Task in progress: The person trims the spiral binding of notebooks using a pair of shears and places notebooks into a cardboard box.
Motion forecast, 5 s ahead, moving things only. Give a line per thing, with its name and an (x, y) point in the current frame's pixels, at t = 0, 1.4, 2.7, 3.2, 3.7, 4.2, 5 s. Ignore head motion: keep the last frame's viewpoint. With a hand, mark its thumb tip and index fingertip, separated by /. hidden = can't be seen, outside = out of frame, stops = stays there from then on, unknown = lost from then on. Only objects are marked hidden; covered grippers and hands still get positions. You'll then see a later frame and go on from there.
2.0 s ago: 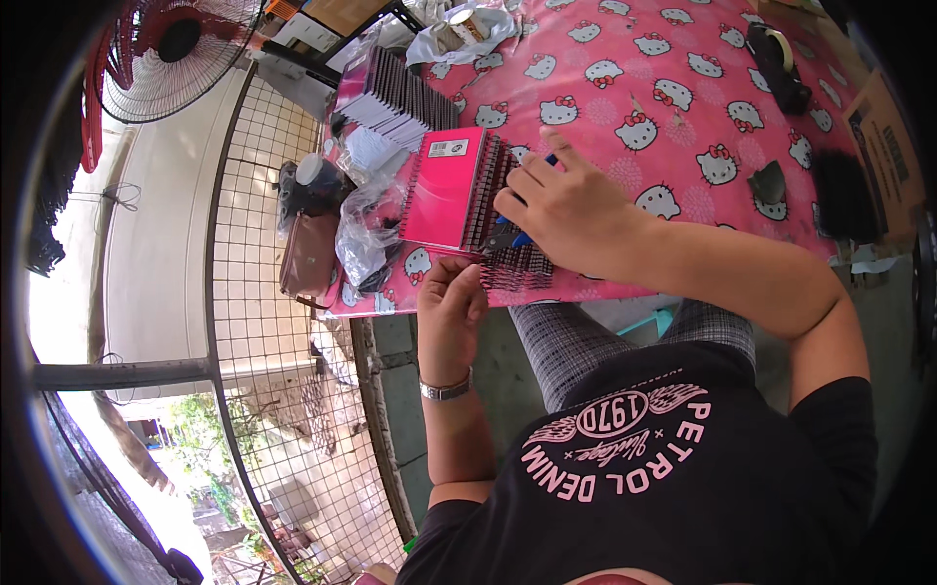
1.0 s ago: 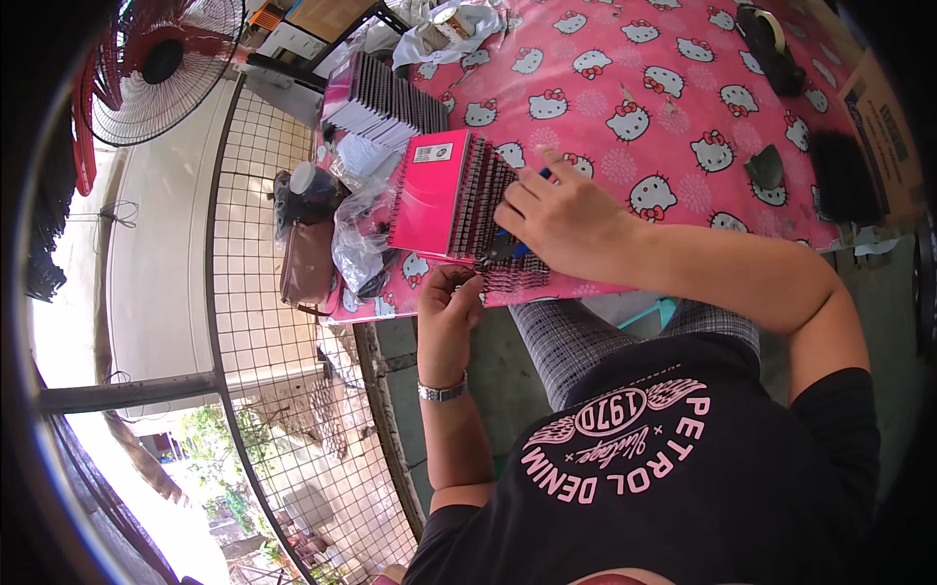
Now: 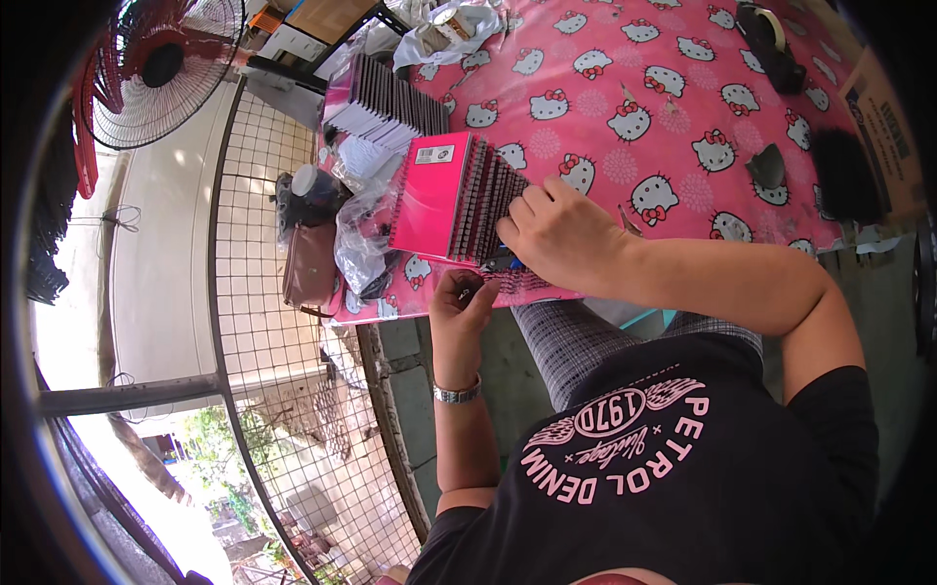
blue-handled cutting shears: (507, 260) (620, 220) (714, 215) stops
left hand: (489, 280)/(479, 282) (343, 222)/(341, 223) (489, 229)/(484, 218) (491, 241)/(476, 227) (501, 270)/(480, 249) (502, 265)/(477, 251) (503, 264)/(492, 249)
right hand: (529, 238)/(529, 230) (626, 235)/(630, 214) (707, 227)/(720, 197) stops

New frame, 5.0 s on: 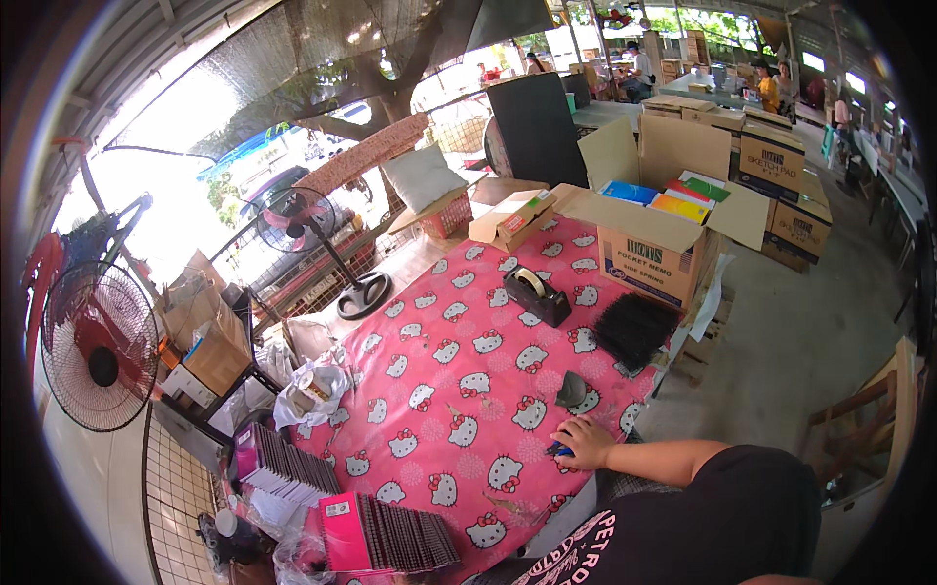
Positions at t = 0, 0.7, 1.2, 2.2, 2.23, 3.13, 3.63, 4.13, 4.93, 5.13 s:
blue-handled cutting shears: (559, 449) (559, 451) (567, 449) (556, 447) (554, 447) (565, 441) (559, 438) (429, 514) (429, 528) (427, 529)
left hand: (428, 570)/(414, 563) (427, 570)/(419, 567) (439, 568)/(427, 561) (464, 574)/(440, 568) (466, 572)/(444, 567) outside outside outside/(397, 582) (407, 563)/(409, 556) (405, 559)/(408, 553)
right hand: (558, 460)/(554, 436) (558, 460)/(555, 436) (563, 458)/(561, 434) (553, 460)/(551, 434) (553, 459)/(551, 434) (565, 450)/(561, 428) (554, 443)/(551, 426) (444, 514)/(421, 501) (443, 515)/(426, 508) (435, 514)/(420, 508)

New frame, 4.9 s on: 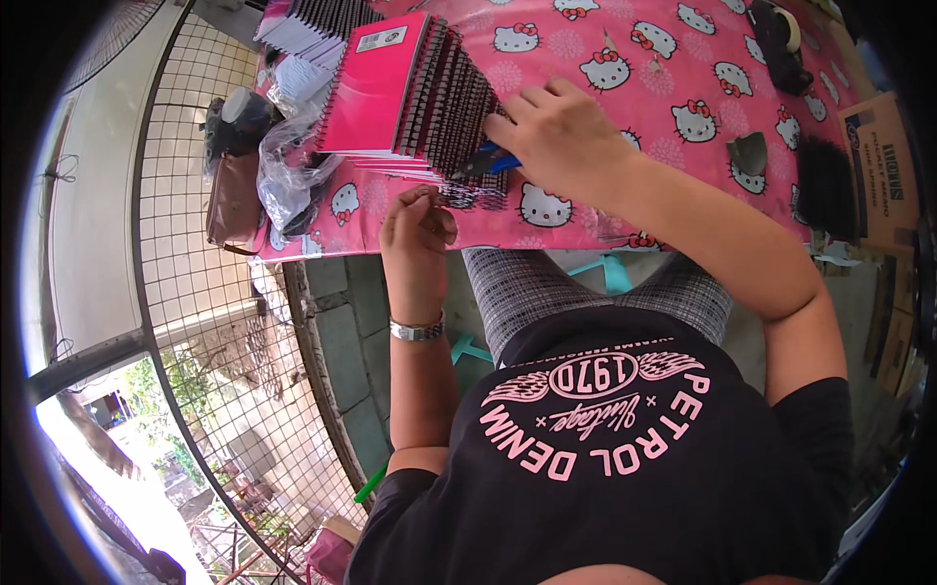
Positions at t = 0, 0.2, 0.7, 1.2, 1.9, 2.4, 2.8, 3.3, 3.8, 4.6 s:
blue-handled cutting shears: (488, 161) (485, 161) (483, 164) (481, 172) (485, 175) (491, 176) (488, 180) (485, 187) (492, 184) (513, 175)
left hand: (423, 198)/(433, 189) (424, 190)/(434, 184) (437, 192)/(441, 189) (447, 194)/(441, 189) (450, 199)/(438, 191) (449, 201)/(436, 191) (460, 204)/(444, 194) (470, 204)/(456, 195) (473, 203)/(458, 196) (463, 202)/(460, 200)
right hand: (518, 153)/(505, 129) (509, 145)/(496, 126) (513, 153)/(500, 130) (506, 147)/(501, 138) (516, 159)/(513, 152) (519, 159)/(517, 157) (520, 171)/(515, 164) (516, 173)/(513, 165) (518, 167)/(515, 160) (528, 156)/(526, 152)

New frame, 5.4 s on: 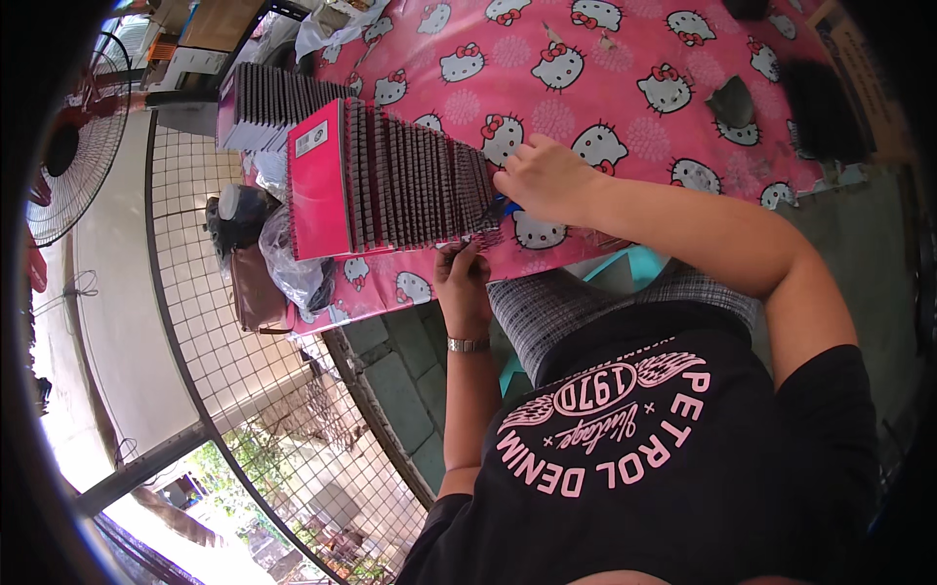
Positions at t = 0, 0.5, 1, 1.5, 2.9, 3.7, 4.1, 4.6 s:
blue-handled cutting shears: (499, 206) (503, 206) (504, 208) (510, 210) (503, 219) (510, 216) (512, 214) (568, 193)
left hand: (471, 244)/(461, 245) (473, 246)/(461, 246) (474, 242)/(465, 244) (480, 242)/(468, 243) (493, 238)/(480, 237) (502, 232)/(483, 234) (506, 231)/(486, 232) (365, 232)/(371, 234)
right hand: (516, 192)/(514, 186) (520, 192)/(517, 185) (516, 193)/(516, 184) (523, 195)/(525, 189) (517, 201)/(519, 196) (520, 198)/(521, 191) (524, 197)/(526, 189) (581, 202)/(579, 178)

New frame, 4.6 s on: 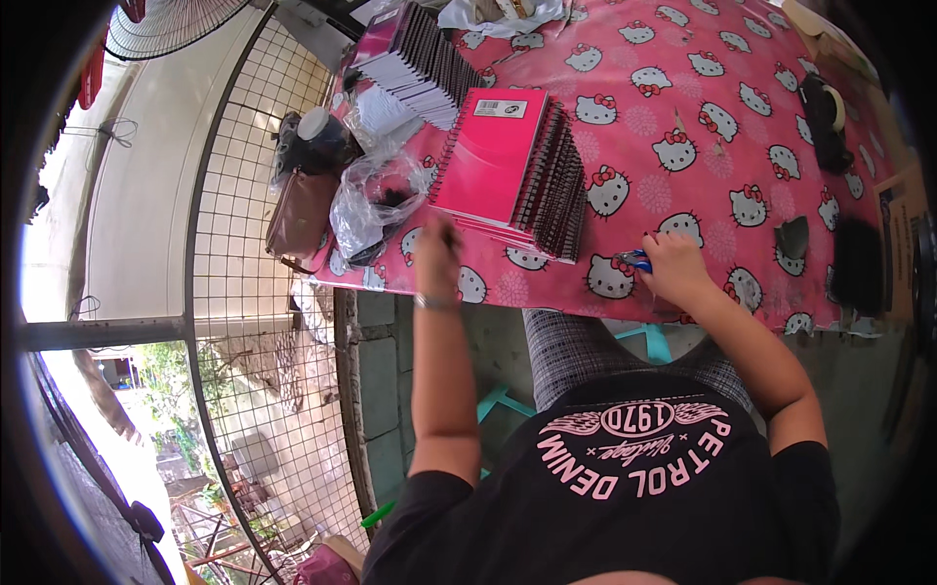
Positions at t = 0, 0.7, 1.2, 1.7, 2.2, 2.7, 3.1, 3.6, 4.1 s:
blue-handled cutting shears: (635, 259) (555, 247) (566, 249) (568, 246) (566, 254) stops
left hand: (440, 217)/(445, 222) (497, 151)/(472, 124) (525, 177)/(504, 148) (517, 199)/(508, 146) (518, 205)/(508, 146) (510, 205)/(503, 146) stops
right hand: (643, 271)/(650, 250) (567, 272)/(556, 219) (559, 275)/(549, 230) (569, 267)/(560, 234) (569, 268)/(555, 241) (570, 276)/(552, 252) (569, 271)/(556, 240) (568, 274)/(556, 240) (567, 276)/(554, 252)

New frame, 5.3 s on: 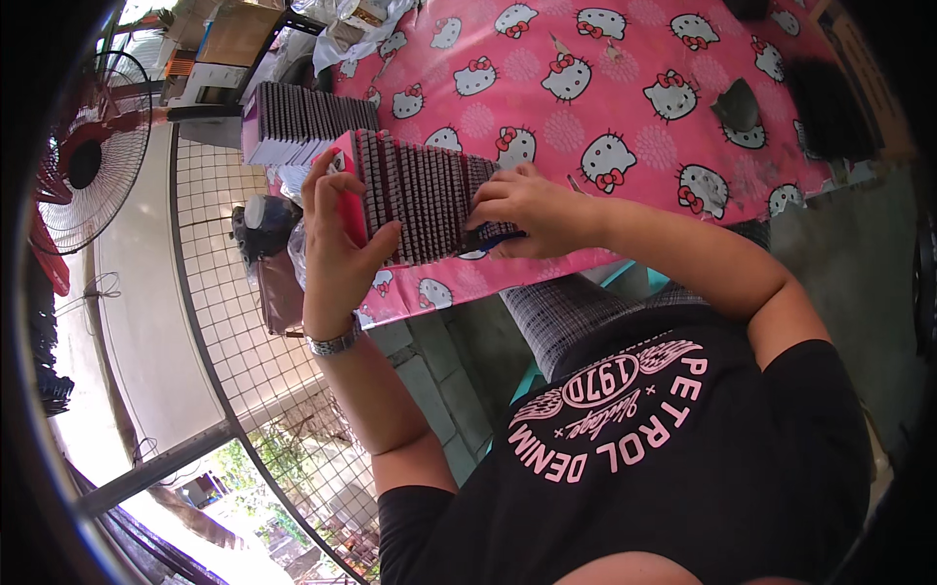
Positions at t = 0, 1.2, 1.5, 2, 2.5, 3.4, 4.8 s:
blue-handled cutting shears: (493, 234) (640, 154) (649, 161) stops
left hand: (388, 225)/(356, 188) (352, 205)/(312, 196) (565, 210)/(560, 194) (622, 223)/(601, 180) (624, 227)/(603, 184) (626, 227)/(607, 188) (660, 268)/(632, 269)
right hand: (501, 256)/(473, 228) (636, 184)/(628, 147) (641, 179)/(643, 136) (641, 175)/(645, 134) (641, 179)/(645, 137) (645, 182)/(649, 141) (648, 182)/(652, 141)

